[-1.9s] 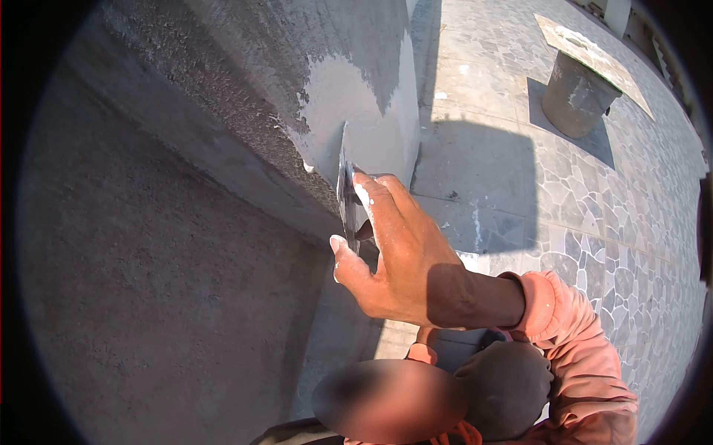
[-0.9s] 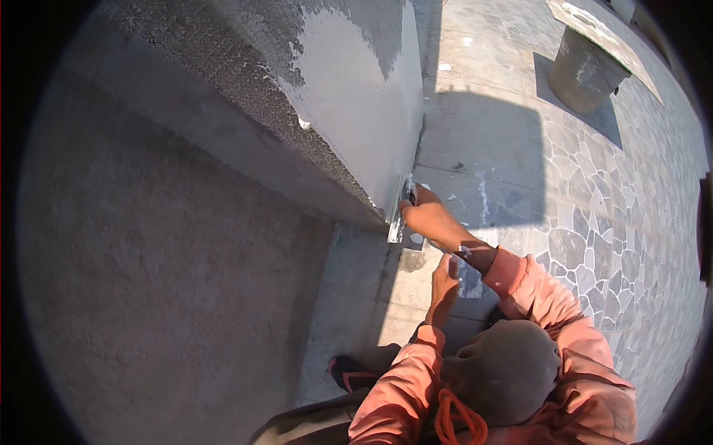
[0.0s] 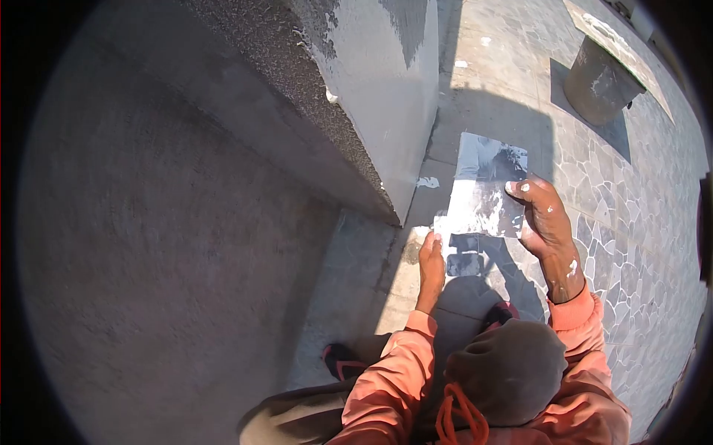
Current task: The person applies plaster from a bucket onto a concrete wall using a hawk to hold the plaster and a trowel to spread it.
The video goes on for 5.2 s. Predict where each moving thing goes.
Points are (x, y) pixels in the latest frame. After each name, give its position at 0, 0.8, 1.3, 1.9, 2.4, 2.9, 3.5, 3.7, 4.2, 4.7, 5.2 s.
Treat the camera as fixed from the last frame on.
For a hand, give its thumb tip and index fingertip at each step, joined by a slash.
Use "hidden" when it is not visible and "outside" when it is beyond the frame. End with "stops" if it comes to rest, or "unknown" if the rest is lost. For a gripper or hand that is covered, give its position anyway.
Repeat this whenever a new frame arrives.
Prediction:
dark rectangular steel putty scraper: (488, 186) (400, 168) (447, 147) (363, 209) (490, 182) (483, 236) (528, 200) (550, 187) (571, 121) (621, 101) (627, 66)
plaster-coated steel plate with a rounded corner (hawk): (459, 251) (462, 241) (458, 260) (463, 244) (457, 252) (477, 179) (478, 204) (483, 191) (496, 159) (597, 10) (620, 56)
left hand: (437, 238)/(442, 233) (441, 249)/(439, 241) (444, 244)/(444, 235) (443, 245)/(448, 238) (435, 234)/(442, 225) (453, 204)/(466, 201) (454, 198)/(463, 194) (460, 183)/(467, 179) (469, 144)/(470, 140) outside (600, 38)/(607, 48)
right hand: (515, 187)/(508, 183) (398, 212)/(412, 168) (444, 163)/(443, 143) (377, 259)/(384, 196) (504, 211)/(505, 190) (511, 262)/(491, 247) (537, 225)/(520, 208) (563, 211)/(552, 186) (582, 121)/(575, 121) (627, 95)/(618, 93) (633, 64)/(629, 63)

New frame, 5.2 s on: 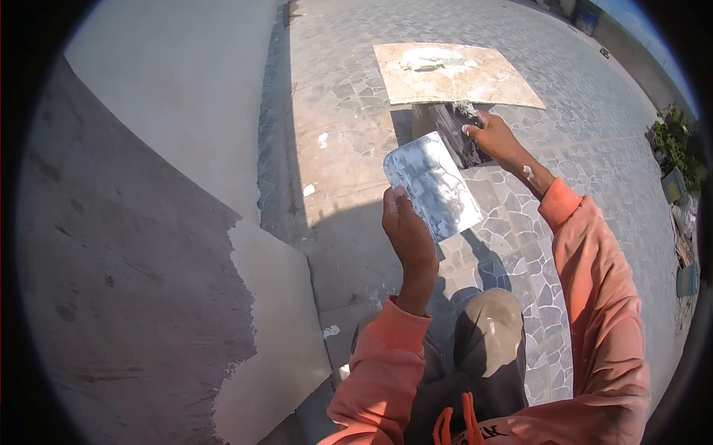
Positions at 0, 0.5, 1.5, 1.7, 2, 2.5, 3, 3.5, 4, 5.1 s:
dark rectangular steel putty scraper: (459, 133) (433, 59) (410, 63) (414, 64) (413, 67) (419, 76) (414, 91) (397, 168) (462, 148) (423, 70)
plaster-coated steel plate with a rounded corner (hawk): (432, 187) (429, 163) (391, 168) (386, 170) (376, 170) (387, 170) (393, 172) (377, 157) (389, 161) (321, 268)
left hand: (398, 189)/(414, 184) (403, 167)/(415, 166) (363, 175)/(380, 175) (358, 176)/(370, 171) (350, 176)/(364, 174) (363, 175)/(376, 173) (369, 177)/(381, 171) (365, 173)/(376, 163) (366, 165)/(376, 157) (291, 285)/(294, 270)
right hand: (465, 128)/(462, 124) (435, 58)/(430, 47) (410, 61)/(401, 52) (415, 58)/(402, 52) (416, 63)/(406, 58) (424, 72)/(415, 68) (422, 81)/(417, 80) (434, 189)/(393, 181) (496, 161)/(462, 153) (433, 68)/(426, 67)

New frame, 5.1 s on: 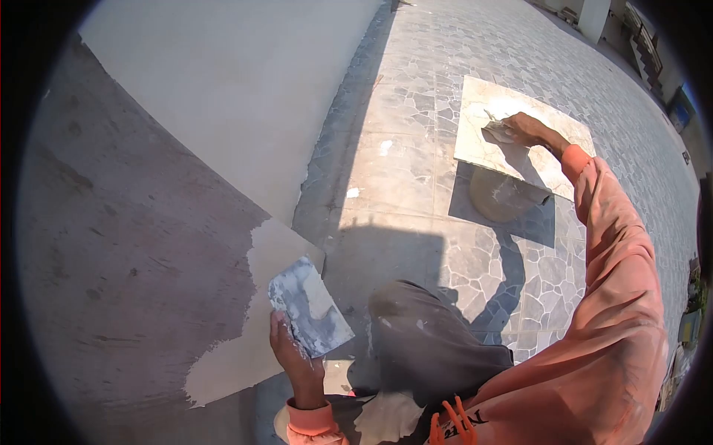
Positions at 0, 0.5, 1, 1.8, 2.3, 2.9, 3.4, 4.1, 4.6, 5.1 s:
dark rectangular steel putty scraper: (501, 129) (437, 173) (358, 284) (512, 121) (504, 125) (459, 167) (304, 358) (319, 250) (277, 310) (334, 339)
plaster-coated steel plate with a rounded corner (hawk): (311, 308) (339, 276) (323, 290) (336, 310) (344, 319) (343, 312) (293, 322) (254, 349) (252, 346) (237, 349)
left hand: (280, 314)/(289, 300) (310, 290)/(317, 275) (301, 299)/(309, 282) (302, 314)/(311, 298) (317, 324)/(325, 311) (317, 321)/(325, 306) (275, 329)/(288, 309) (231, 361)/(235, 344) (234, 358)/(238, 341) (220, 368)/(223, 354)
right hand: (512, 132)/(505, 127) (454, 168)/(441, 163) (391, 296)/(360, 302) (527, 135)/(515, 121) (520, 131)/(511, 125) (476, 165)/(463, 151) (340, 372)/(311, 378) (343, 266)/(325, 248) (293, 321)/(275, 295) (352, 329)/(337, 316)

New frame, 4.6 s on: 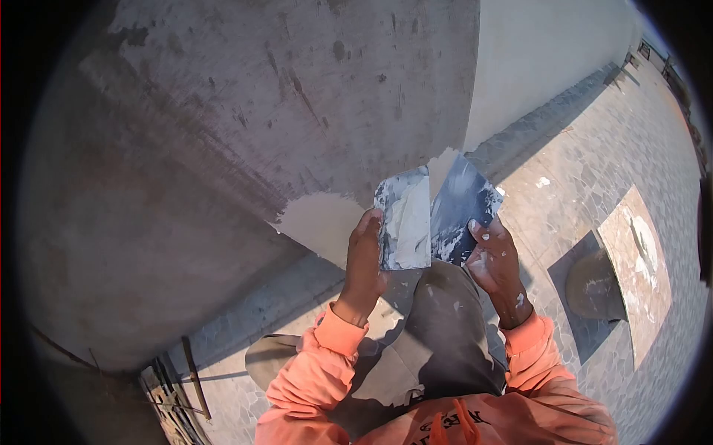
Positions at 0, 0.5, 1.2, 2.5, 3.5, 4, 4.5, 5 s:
dark rectangular steel putty scraper: (463, 209) (476, 264) (454, 261) (463, 232) (459, 229) (452, 217) (463, 178) (426, 237)
plaster-coated steel plate with a rounded corner (hawk): (403, 219) (391, 210) (402, 202) (416, 240) (425, 224) (409, 234) (396, 252) (384, 243)
left hand: (378, 215)/(393, 206) (360, 212)/(371, 205) (385, 225)/(384, 225) (411, 257)/(411, 237) (407, 270)/(427, 233) (384, 272)/(402, 238) (373, 253)/(387, 237) (354, 244)/(368, 232)
right hand: (476, 225)/(467, 200) (500, 265)/(492, 250) (475, 261)/(470, 254) (482, 235)/(473, 218) (487, 229)/(474, 212) (481, 214)/(472, 209) (467, 227)/(471, 193) (448, 257)/(423, 238)

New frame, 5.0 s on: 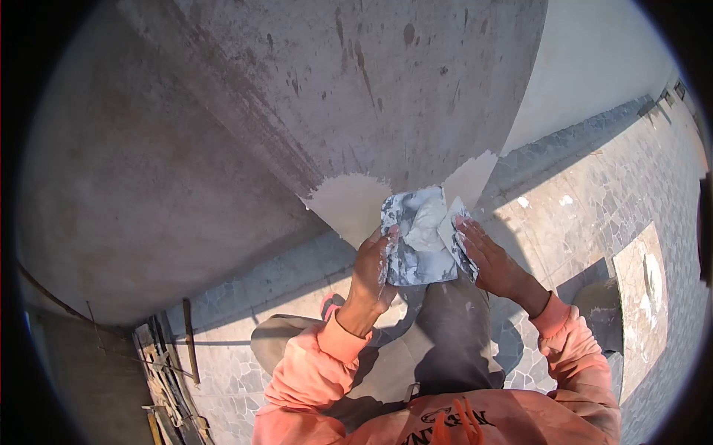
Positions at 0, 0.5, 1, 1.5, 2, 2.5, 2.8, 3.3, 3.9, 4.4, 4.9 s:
dark rectangular steel putty scraper: (459, 237) (484, 232) (456, 238) hidden hidden outside (212, 54) hidden (277, 75) (307, 174) (315, 250)
plaster-coated steel plate with a rounded corner (hawk): (419, 236) (411, 228) (416, 233) (390, 222) (350, 246) (307, 241) (284, 238) (277, 230) (260, 231) (258, 235) (293, 227)
left hand: (389, 233)/(404, 222) (382, 226)/(398, 212) (391, 226)/(409, 213) (360, 227)/(373, 208) (323, 260)/(332, 237) (281, 251)/(293, 227) (256, 246)/(268, 218) (252, 243)/(261, 215) (234, 252)/(241, 217) (231, 255)/(239, 223) (257, 240)/(281, 217)
right hand: (475, 260)/(457, 237) (513, 249)/(492, 231) (502, 238)/(465, 237) unknown

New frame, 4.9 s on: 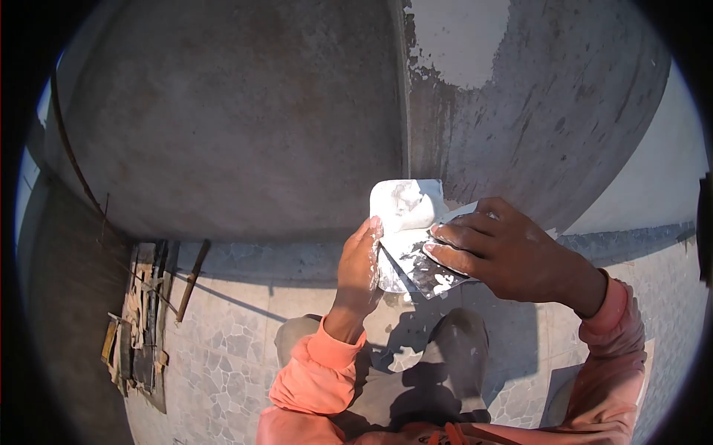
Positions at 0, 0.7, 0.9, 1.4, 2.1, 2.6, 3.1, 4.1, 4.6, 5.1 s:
dark rectangular steel putty scraper: (437, 251) (481, 239) (538, 46) hidden (482, 132) (449, 216) (479, 98) (425, 213) (459, 225) (459, 231)
plaster-coated steel plate with a rounded corner (hawk): (408, 225) (406, 232) (411, 232) (414, 232) (394, 225) (352, 205) (346, 201) (339, 201) (346, 205) (384, 227)
left hand: (373, 221)/(397, 211) (374, 224)/(394, 213) (373, 225)/(392, 214) (374, 228)/(392, 216) (368, 234)/(370, 209) (306, 212)/(327, 193) (306, 210)/(324, 190) (298, 212)/(319, 191) (306, 211)/(326, 193) (347, 221)/(368, 208)
right hand: (473, 262)/(439, 248) (513, 216)/(492, 215) (588, 53)/(560, 32) unknown

